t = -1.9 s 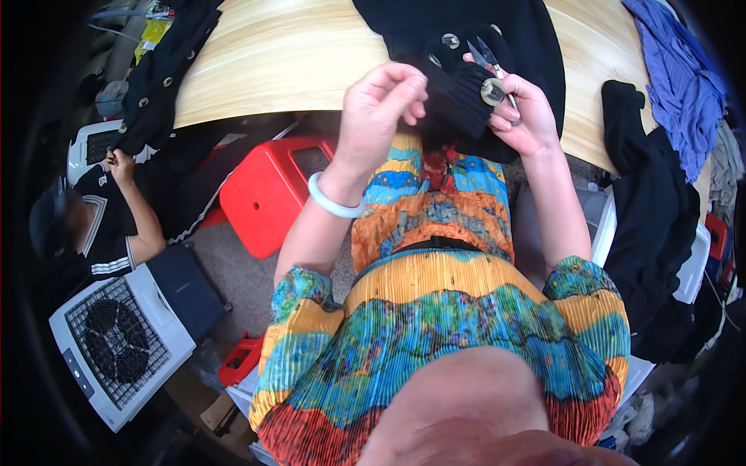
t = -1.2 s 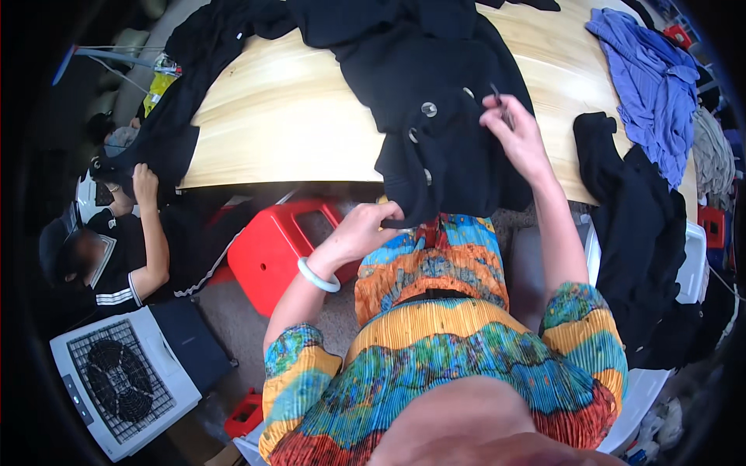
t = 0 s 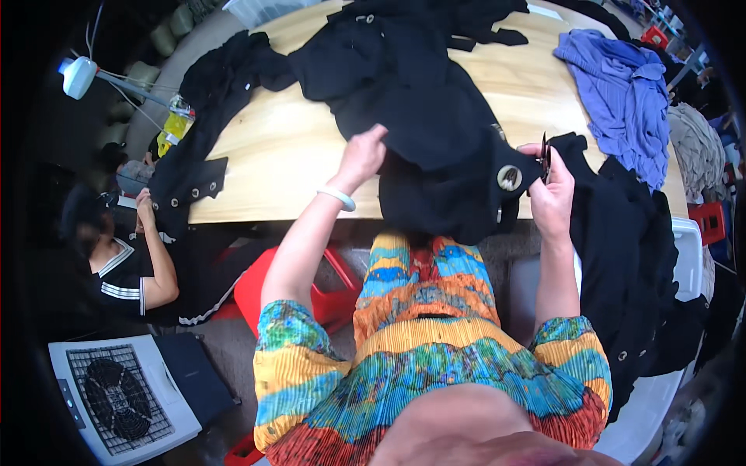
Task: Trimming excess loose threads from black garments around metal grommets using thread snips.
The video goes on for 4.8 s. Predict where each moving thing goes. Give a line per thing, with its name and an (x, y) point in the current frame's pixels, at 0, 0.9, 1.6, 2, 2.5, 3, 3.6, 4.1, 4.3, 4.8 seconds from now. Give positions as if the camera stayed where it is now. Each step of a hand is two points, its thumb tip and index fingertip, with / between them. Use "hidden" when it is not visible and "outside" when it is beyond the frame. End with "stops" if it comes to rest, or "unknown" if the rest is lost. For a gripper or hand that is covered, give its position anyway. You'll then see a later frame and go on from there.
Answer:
metal thread snips: (544, 158) hidden (547, 43) (477, 18) (332, 117) (342, 130) (342, 124) (348, 53) (332, 77) (320, 75)
black buttoned knit garment: (437, 140) (518, 150) (498, 61) (494, 51) stops
black buttoned knit garment: (239, 64) (239, 64) (239, 64) (239, 64) (239, 64) (234, 53) (200, 46) (189, 35) (180, 22) (328, 113)
left hand: (379, 140)/(386, 129) (603, 11)/(620, 3) (331, 133)/(321, 112) (280, 193)/(268, 182) (242, 107)/(237, 107) (254, 62)/(240, 67) (181, 55)/(184, 53) outside (135, 87)/(141, 84) (414, 143)/(408, 141)
right hand: (527, 167)/(523, 148) (543, 52)/(550, 48) (557, 33)/(559, 35) (461, 17)/(460, 16) (338, 117)/(329, 115) (349, 128)/(339, 123) (347, 122)/(341, 119) (325, 63)/(320, 69) (324, 54)/(312, 69) (305, 83)/(320, 78)

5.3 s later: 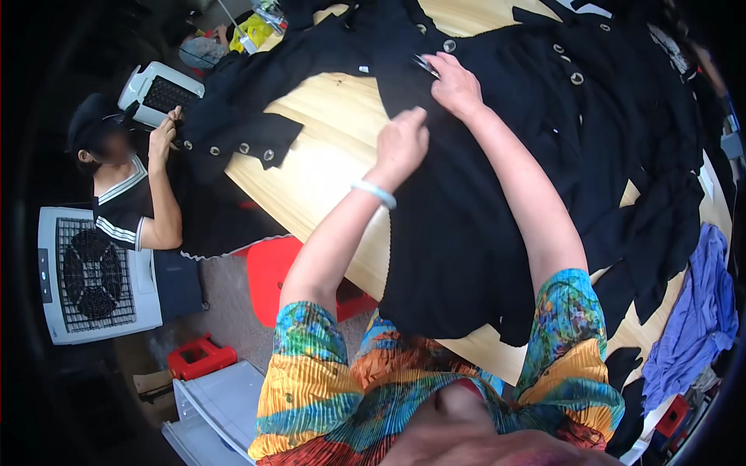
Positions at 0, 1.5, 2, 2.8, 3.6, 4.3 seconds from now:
metal thread snips: (428, 66) hidden (498, 344) (428, 398) (439, 378) (470, 325)
black buttoned knit garment: (449, 198) outside (474, 365) outside (454, 419) (457, 429)
left hand: (421, 126)/(420, 120) (427, 151)/(440, 133) (386, 264)/(401, 258) (412, 311)/(408, 277) (413, 302)/(414, 278) (407, 316)/(419, 304)
right hand: (440, 79)/(427, 57) (625, 368)/(642, 363) (493, 345)/(499, 333) (409, 394)/(419, 386) (427, 380)/(435, 363) (432, 334)/(455, 301)

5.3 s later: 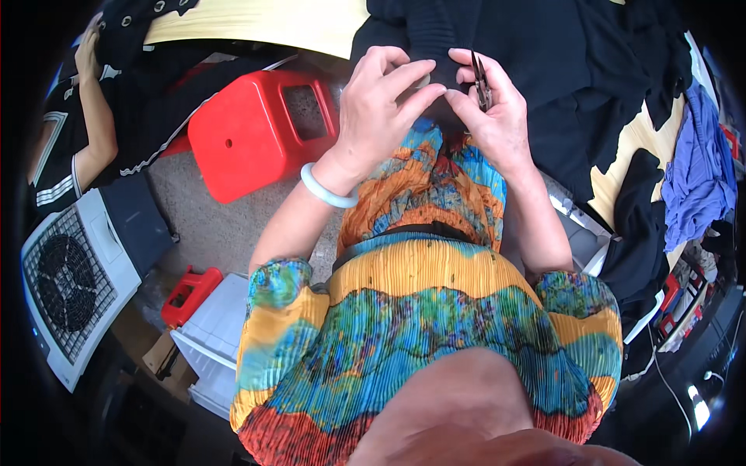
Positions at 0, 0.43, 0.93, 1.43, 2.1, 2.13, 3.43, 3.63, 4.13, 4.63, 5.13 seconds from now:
metal thread snips: (480, 82) (488, 78) (461, 108) (446, 96) (445, 86) (445, 86) (448, 86) (449, 86) (454, 81) (447, 77) (444, 79)
black buttoned knit garment: (501, 70) (505, 74) (502, 68) (507, 63) (505, 57) (506, 57) (506, 54) (505, 54) (506, 51) stops
left hand: (432, 89)/(425, 64) (429, 83)/(428, 76) (418, 63)/(421, 68) (426, 62)/(425, 69) (433, 56)/(432, 64) (433, 56)/(433, 64) (429, 56)/(426, 64) (432, 60)/(429, 68) (428, 53)/(430, 62) (427, 58)/(433, 64) (431, 52)/(434, 63)
right hand: (451, 94)/(454, 54) (462, 94)/(463, 51) (455, 111)/(464, 98) (450, 94)/(453, 105) (451, 81)/(440, 100) (450, 81)/(440, 101) (458, 82)/(448, 94) (457, 81)/(445, 96) (464, 83)/(455, 87) (453, 80)/(445, 84) (442, 78)/(441, 94)

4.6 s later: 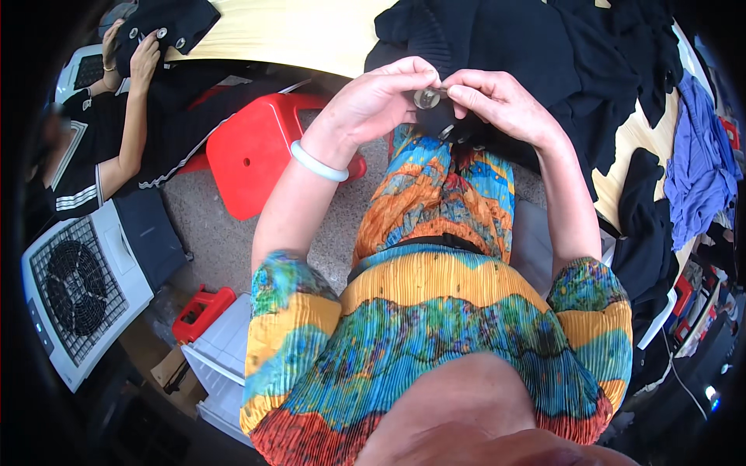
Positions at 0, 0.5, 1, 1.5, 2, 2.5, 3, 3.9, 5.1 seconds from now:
metal thread snips: (446, 90) (443, 92) (479, 50) (516, 63) (592, 53) (571, 47) (607, 80) (576, 91) (577, 114)
black buttoned knit garment: (495, 61) (492, 59) (488, 69) (489, 80) (531, 76) (518, 67) (530, 79) (518, 78) (530, 76)
left hand: (427, 73)/(432, 78) (430, 68)/(434, 77) (397, 48)/(412, 49) (422, 57)/(432, 48) outside (523, 110)/(500, 53) (530, 83)/(530, 38) (515, 94)/(516, 55) (513, 80)/(521, 87)
right hand: (451, 92)/(445, 97) (442, 91)/(442, 106) (487, 57)/(472, 61) (487, 66)/(491, 40) (561, 43)/(585, 22) (546, 46)/(553, 30) (586, 76)/(590, 62) (564, 82)/(564, 74) (584, 115)/(569, 104)

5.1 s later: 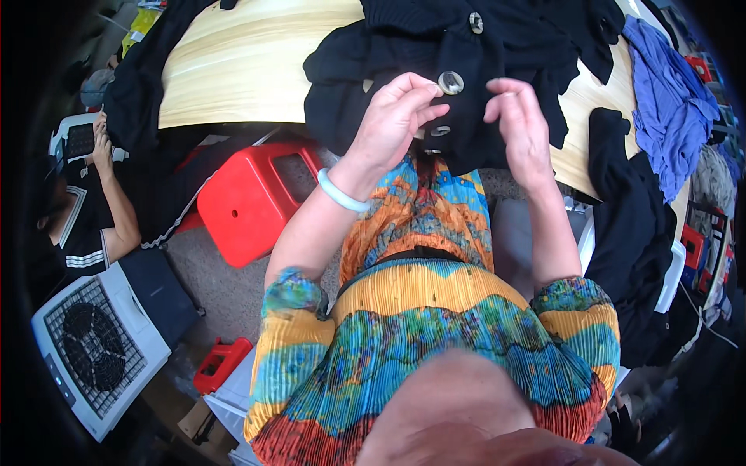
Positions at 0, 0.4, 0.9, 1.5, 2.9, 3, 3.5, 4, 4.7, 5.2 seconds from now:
metal thread snips: (501, 96) (463, 111) (459, 106) (495, 103) (529, 61) (529, 62) (526, 70) (498, 103) (495, 100) (536, 108)
black buttoned knit garment: (443, 76) (444, 78) (443, 73) (442, 79) (475, 71) (474, 71) (467, 75) (469, 78) (478, 74) (474, 80)
left hand: (428, 85)/(436, 89) (435, 92)/(440, 97) (442, 107)/(444, 114) (410, 72)/(417, 80) (471, 65)/(472, 58) (479, 73)/(478, 63) (468, 75)/(463, 80) (475, 64)/(481, 75) (480, 83)/(485, 90) (451, 82)/(447, 60)
right hand: (505, 94)/(493, 89) (471, 117)/(458, 125) (464, 102)/(452, 117) (464, 103)/(479, 84) (502, 68)/(508, 50) (503, 67)/(509, 51) (502, 78)/(506, 60) (517, 110)/(495, 103) (506, 104)/(487, 108) (512, 108)/(524, 82)

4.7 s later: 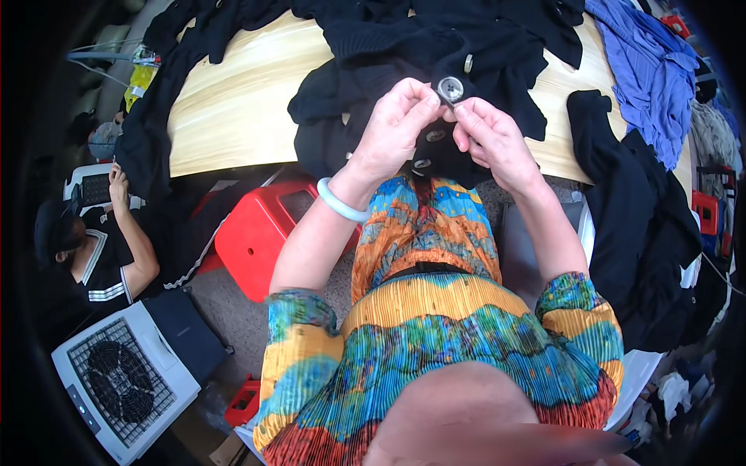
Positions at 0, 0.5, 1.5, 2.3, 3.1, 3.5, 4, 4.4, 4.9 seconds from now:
metal thread snips: (452, 107) (496, 105) (535, 51) (493, 74) (508, 89) (498, 94) (489, 89) (478, 103) (475, 99)
black buttoned knit garment: (425, 87) (428, 94) (449, 85) (437, 90) (432, 95) stops
left hand: (433, 96)/(440, 100) (410, 101)/(404, 81) (444, 78)/(432, 54) (445, 84)/(445, 67) (444, 79)/(444, 84) (449, 81)/(446, 76) (450, 87)/(448, 84) (450, 83)/(452, 85) (455, 94)/(454, 96)
right hand: (462, 108)/(447, 118) (473, 111)/(479, 84) (499, 55)/(512, 43) (469, 87)/(478, 61) (486, 90)/(498, 72) (474, 101)/(491, 68) (465, 101)/(474, 72) (482, 109)/(475, 110) (482, 100)/(469, 110)

